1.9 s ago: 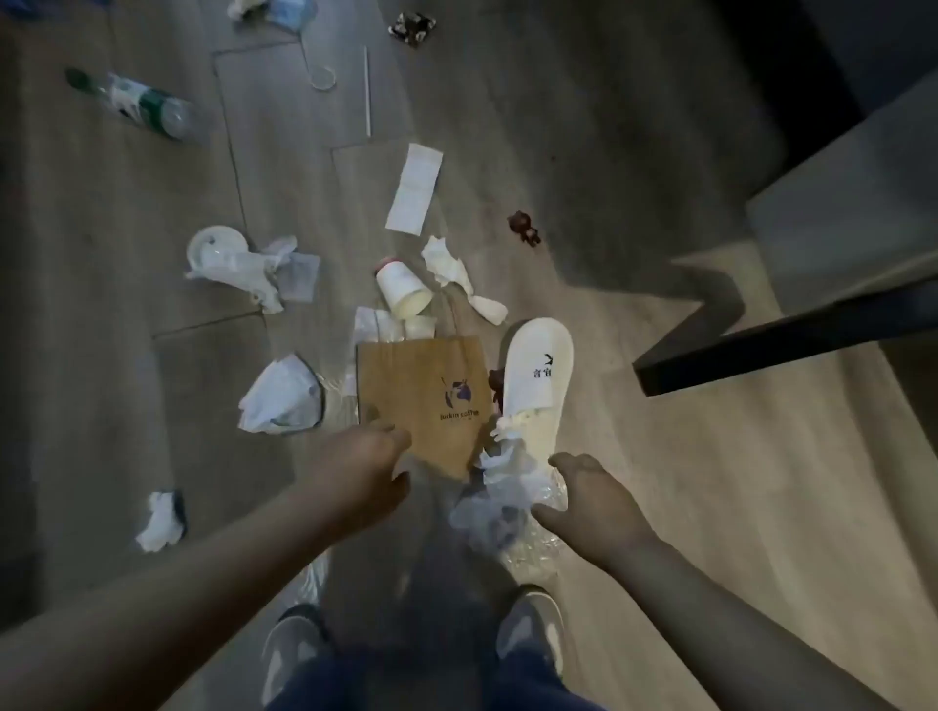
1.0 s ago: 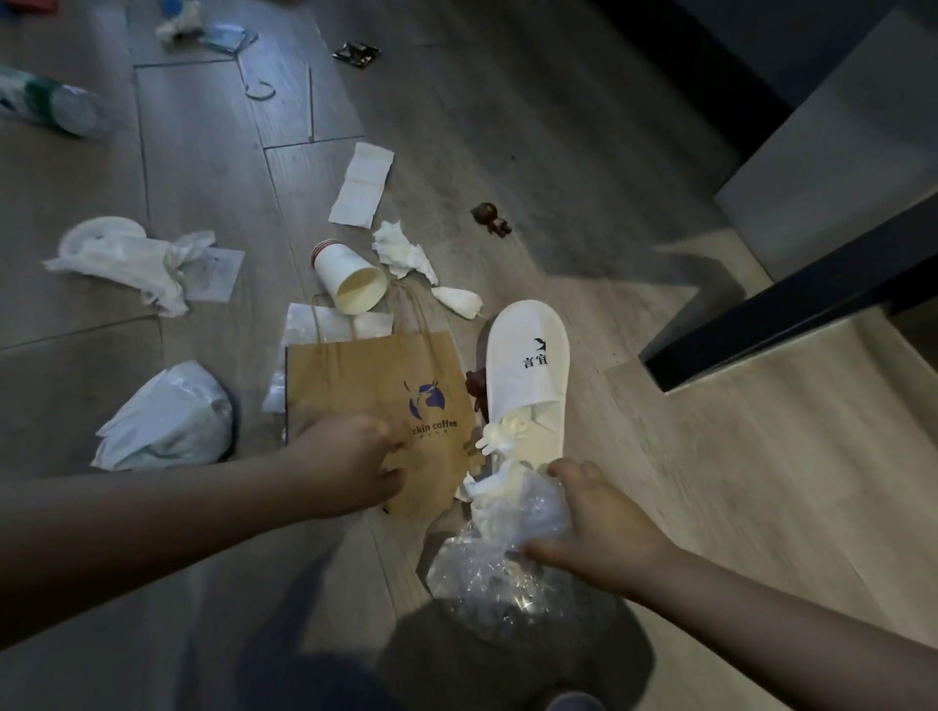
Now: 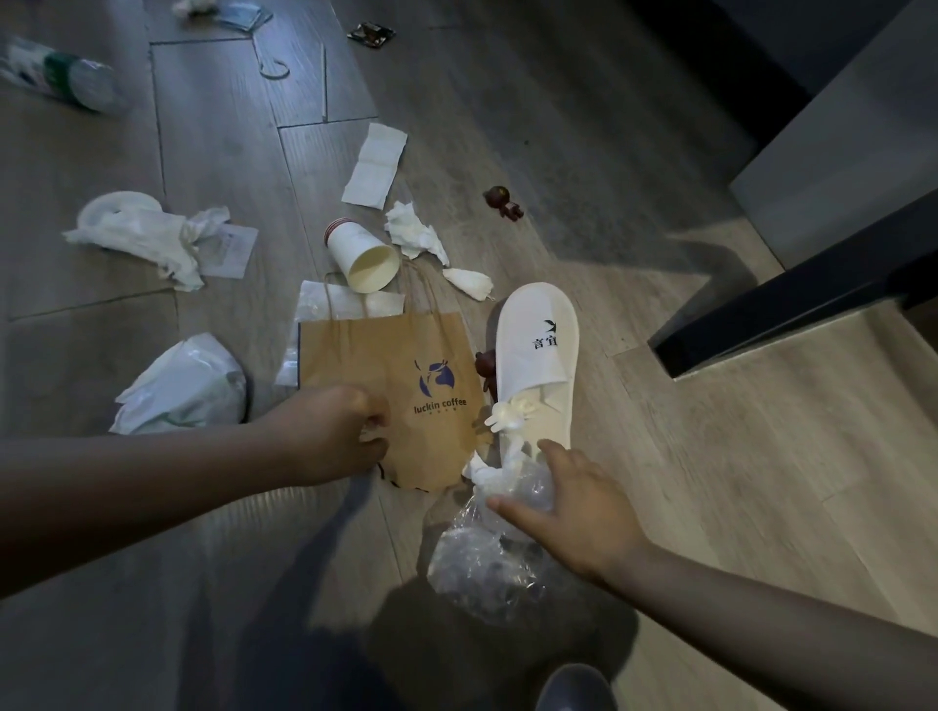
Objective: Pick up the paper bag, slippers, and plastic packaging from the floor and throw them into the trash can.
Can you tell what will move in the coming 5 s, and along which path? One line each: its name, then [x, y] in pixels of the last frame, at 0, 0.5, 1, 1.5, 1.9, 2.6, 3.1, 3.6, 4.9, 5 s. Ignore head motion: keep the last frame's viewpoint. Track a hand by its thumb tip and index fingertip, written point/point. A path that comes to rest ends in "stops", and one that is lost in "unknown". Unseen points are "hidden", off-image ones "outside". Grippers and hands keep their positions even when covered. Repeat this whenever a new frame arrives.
white slipper: [535, 374] [535, 374] [535, 374] [535, 374] [535, 374] [535, 374] [535, 374] [535, 374] [542, 393] [546, 395]
crumpled clear plastic wrap: [495, 554] [511, 544] [503, 524] [510, 550] [520, 568] [514, 416] [497, 413] [506, 411] stops
small white rabbit toy: [513, 412] [513, 412] [513, 412] [513, 412] [527, 473] [624, 372] [631, 367] [631, 367] hidden hidden
left hand: [392, 440]/[391, 427] [386, 436]/[385, 429] [378, 431]/[375, 426] [375, 432]/[368, 428] [376, 435]/[369, 429] [377, 431]/[369, 425] [376, 429]/[373, 423] [393, 415]/[392, 408] [375, 412]/[371, 409] [378, 409]/[372, 406]
right hand: [492, 496]/[533, 442] [509, 456]/[525, 468] [511, 453]/[507, 435] [482, 482]/[483, 402] [508, 489]/[509, 471] [513, 384]/[580, 321] [488, 384]/[573, 313] [616, 368]/[636, 342] [486, 404]/[547, 328] [492, 399]/[553, 326]

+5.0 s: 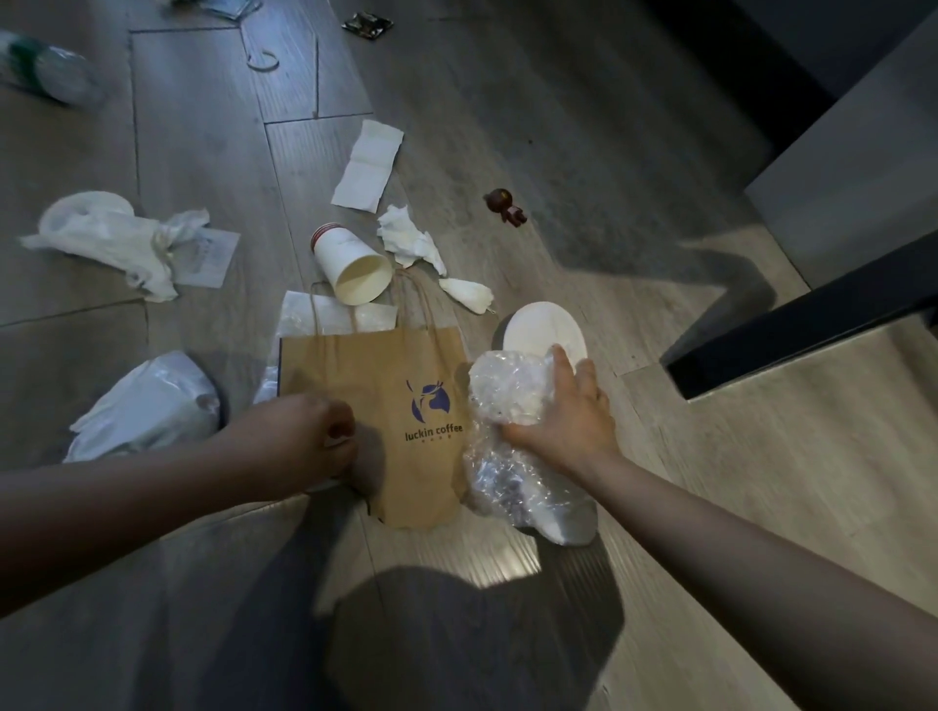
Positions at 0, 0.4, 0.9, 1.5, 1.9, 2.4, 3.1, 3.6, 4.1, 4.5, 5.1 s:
brown paper coffee bag: [378, 418] [378, 418] [396, 433] [386, 411] [357, 387] [329, 380] [322, 381] [337, 386] [321, 403] [329, 407] hidden
white slipper: [550, 421] [609, 437] [613, 440] [613, 445] [621, 438] [618, 439] [621, 447] [630, 456] [632, 433] [572, 346] hidden
crumpled clear plastic wrap: [513, 443] [577, 467] [578, 469] [584, 477] [591, 471] [587, 471] [587, 476] [594, 479] [589, 463] [552, 393] [743, 102]
small brown bear figurine: [491, 393] [491, 393] [491, 393] [491, 393] [491, 393] [491, 393] [491, 393] [482, 445] [472, 384] [420, 235] hidden
white cup with red stripes: [350, 264] [350, 264] [350, 264] [350, 264] [386, 244] stops
flat translucent plastic pouch: [318, 318] [318, 318] [318, 318] [318, 318] [341, 293] [360, 284] [382, 291] [378, 296] [338, 326] [338, 326] hidden
twisted white tissue: [409, 239] [409, 239] [409, 239] [409, 239] [427, 233] stops
left hand: [363, 441]/[358, 435] [364, 435]/[344, 367] [438, 423]/[411, 326] [520, 391]/[463, 323] [511, 374]/[465, 331] [510, 416]/[465, 368] [498, 414]/[468, 385] [479, 463]/[489, 417] [481, 403]/[465, 385] [446, 282]/[421, 281] outside
right hand: [490, 425]/[557, 344] [548, 451]/[620, 366] [557, 452]/[626, 374] [555, 461]/[628, 383] [567, 456]/[638, 380] [565, 457]/[635, 380] [567, 460]/[639, 377] [575, 463]/[648, 382] [566, 445]/[651, 360] [530, 376]/[608, 298] [714, 8]/outside

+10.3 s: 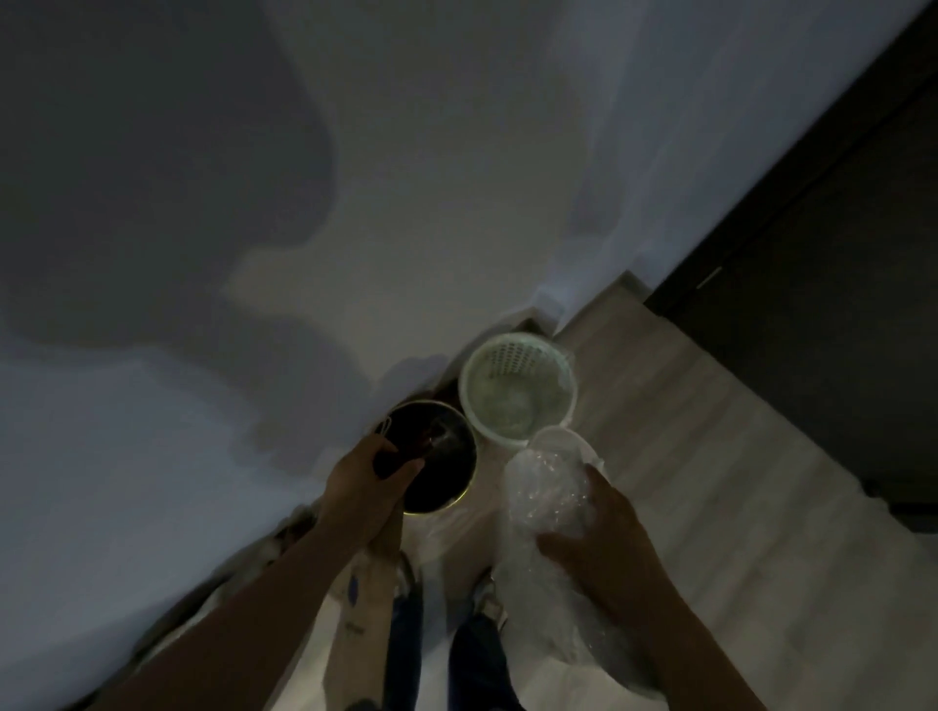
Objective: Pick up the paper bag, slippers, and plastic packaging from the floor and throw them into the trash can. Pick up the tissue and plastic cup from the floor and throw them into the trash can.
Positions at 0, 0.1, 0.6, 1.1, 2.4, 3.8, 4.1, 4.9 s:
brown paper coffee bag: [366, 608] [385, 581] [426, 462] [429, 441] hidden hidden hidden hidden
white slipper: [579, 535] [566, 531] [523, 510] [501, 511] [396, 464] hidden hidden hidden
crumpled clear plastic wrap: [548, 545] [536, 543] [498, 517] [479, 518] [417, 448] hidden hidden hidden
small brown bear figurine: [402, 456] [408, 450] [422, 426] [462, 431] hidden hidden hidden hidden
left hand: [417, 456]/[399, 462] [421, 448]/[404, 457] [427, 426]/[423, 426] [413, 452]/[416, 444] [350, 470]/[349, 463] unknown
right hand: [531, 532]/[571, 457] [522, 529]/[561, 461] [489, 506]/[524, 455] [469, 506]/[501, 458] [407, 457]/[424, 436] unknown

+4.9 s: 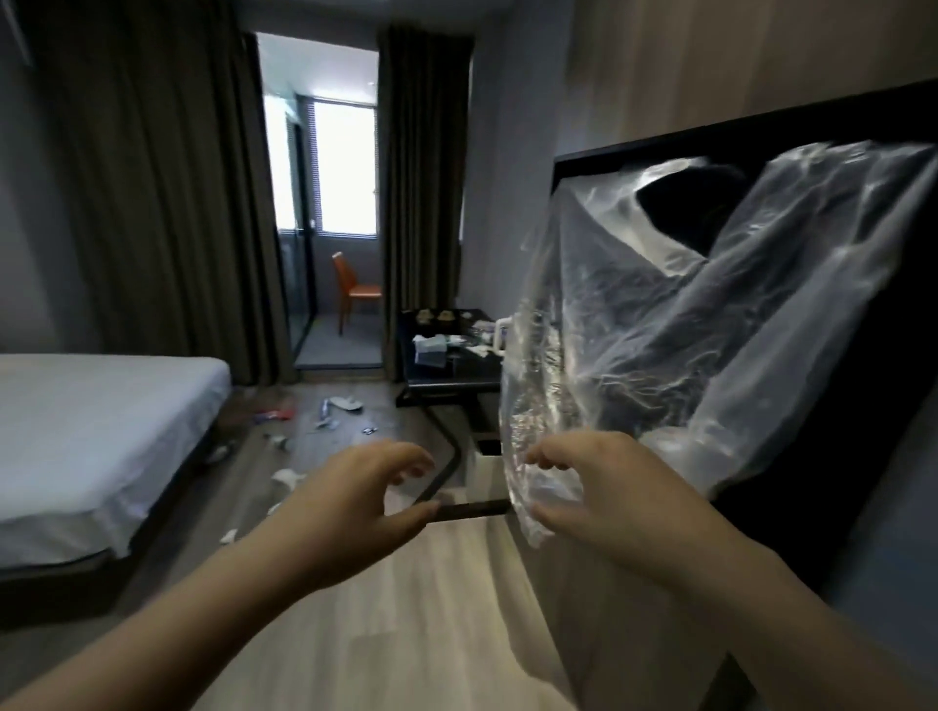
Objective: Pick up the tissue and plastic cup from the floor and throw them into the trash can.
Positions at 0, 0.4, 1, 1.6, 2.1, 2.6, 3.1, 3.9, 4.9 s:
small crumpled white tissue: [229, 537] [229, 537] [229, 537] hidden hidden hidden hidden hidden [252, 508]
left hand: [445, 507]/[446, 461] [322, 456]/[325, 432] [257, 390]/[257, 380] [224, 371]/[226, 368] [250, 357]/[249, 355] [251, 358]/[253, 361] [262, 397]/[262, 400] [274, 491]/[273, 494] [257, 525]/[249, 524]
right hand: [524, 498]/[515, 454] [389, 436]/[385, 412] [323, 376]/[322, 370] [281, 371]/[283, 366] [299, 357]/[300, 357] [293, 364]/[297, 364] [295, 396]/[297, 395] [298, 483]/[297, 483] [297, 500]/[294, 497]

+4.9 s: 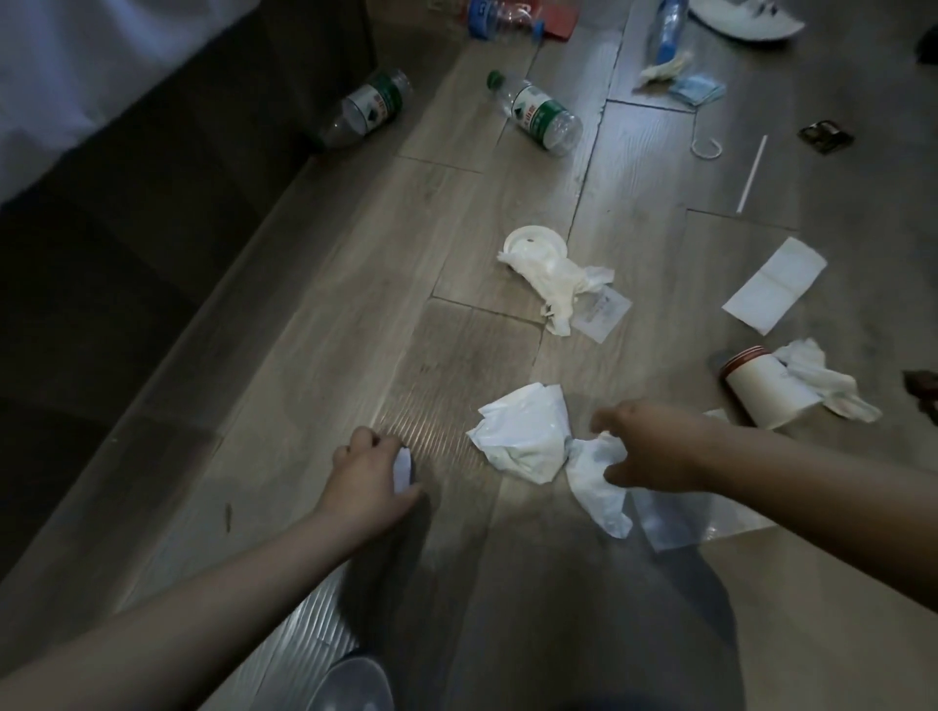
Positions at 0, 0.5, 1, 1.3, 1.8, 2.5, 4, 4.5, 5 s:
white cup with red stripes: [768, 387] [768, 387] [768, 387] [768, 387] [768, 387] [768, 387] [781, 383] [866, 316] outside
flat translucent plastic pouch: [696, 506] [696, 506] [696, 506] [706, 487] [703, 482] [705, 456] [738, 393] [814, 316] outside
large crumpled white tissue: [523, 431] [540, 426] [583, 436] [589, 438] [588, 413] [584, 399] [579, 393] [627, 286] outside
long crumpled white tissue: [598, 481] [598, 481] [598, 481] [598, 481] [625, 471] [613, 456] [605, 452] [681, 339] outside
small crumpled white tissue: [400, 469] [453, 443] [508, 415] [514, 415] [518, 393] [520, 378] hidden hidden hidden
left hand: [425, 485]/[401, 452] [550, 481]/[515, 377] [623, 503]/[574, 384] [627, 493]/[576, 392] [607, 453]/[577, 397] [600, 436]/[565, 385] [596, 431]/[560, 373] [661, 328]/[620, 304] outside
right hand: [601, 462]/[583, 416] [678, 499]/[657, 444] [711, 501]/[729, 445] [737, 487]/[781, 457] [740, 494]/[788, 455] [754, 476]/[761, 447] [756, 390]/[792, 363] [835, 328]/[890, 306] outside

